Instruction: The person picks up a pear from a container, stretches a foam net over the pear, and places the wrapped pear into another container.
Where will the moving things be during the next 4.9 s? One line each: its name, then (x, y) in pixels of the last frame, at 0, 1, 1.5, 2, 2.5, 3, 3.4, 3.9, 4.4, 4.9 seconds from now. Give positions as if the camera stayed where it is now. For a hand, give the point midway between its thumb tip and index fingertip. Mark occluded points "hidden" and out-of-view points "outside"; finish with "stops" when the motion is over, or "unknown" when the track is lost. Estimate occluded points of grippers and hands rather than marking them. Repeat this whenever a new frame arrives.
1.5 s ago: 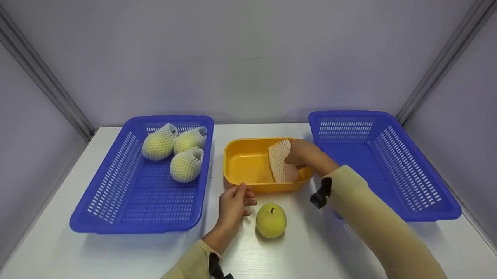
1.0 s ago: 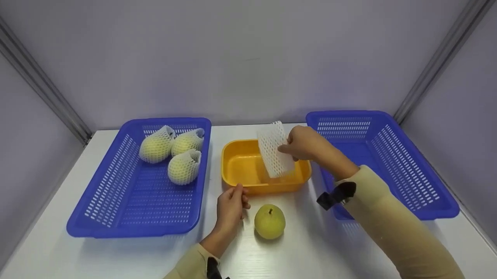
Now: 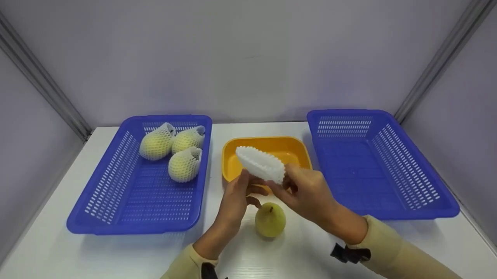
white foam net sleeve: (261, 164) (274, 193) (263, 200) (274, 202) (273, 212) (271, 214) (269, 212) (270, 210) (270, 213) (270, 216)
left hand: (257, 171) (257, 174) (260, 178) (260, 186) (260, 198) (257, 201) (256, 200) (273, 211) (270, 215) (268, 218)
right hand: (276, 178) (276, 174) (274, 186) (280, 186) (281, 200) (282, 201) (286, 200) (274, 208) (274, 214) (275, 218)

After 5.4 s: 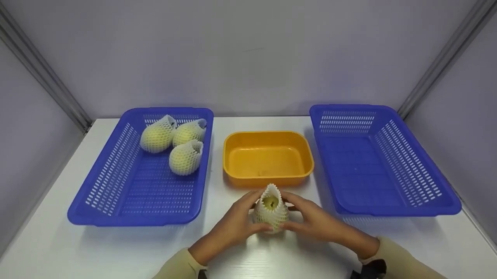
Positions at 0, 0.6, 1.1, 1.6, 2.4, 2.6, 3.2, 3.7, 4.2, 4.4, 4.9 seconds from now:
yellow-green pear: (271, 215) (272, 215) (272, 216) (271, 210) (272, 200) (271, 199) (272, 194) (274, 189) stops
white foam net sleeve: (271, 210) (272, 212) (272, 213) (271, 208) (272, 199) (271, 197) (272, 194) (274, 189) stops
left hand: (273, 207) (270, 209) (272, 210) (273, 207) (271, 193) (270, 190) (266, 189) stops
right hand: (276, 207) (274, 210) (274, 211) (275, 210) (278, 201) (278, 196) (286, 188) (288, 186) (287, 186) (290, 184) (287, 187)

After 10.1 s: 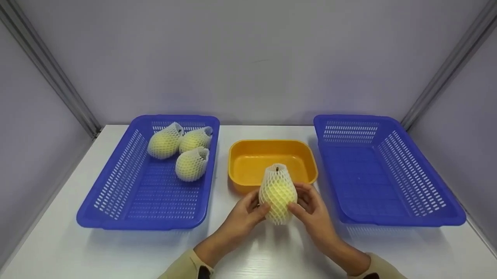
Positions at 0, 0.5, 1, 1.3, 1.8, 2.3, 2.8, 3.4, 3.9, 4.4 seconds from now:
yellow-green pear: (278, 196) (277, 195) (279, 198) (281, 203) (280, 204) (279, 203) (273, 200) (241, 187) (177, 152) (138, 153)
white foam net sleeve: (278, 195) (277, 194) (279, 196) (281, 203) (280, 204) (279, 200) (273, 196) (241, 184) (176, 149) (138, 150)
right hand: (290, 192) (288, 193) (286, 195) (285, 200) (285, 204) (285, 200) (292, 188) (282, 185) (251, 196) (208, 218)

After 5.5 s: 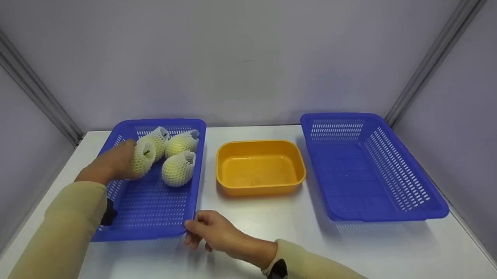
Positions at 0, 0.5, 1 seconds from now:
yellow-green pear: (137, 160) (145, 167) hidden

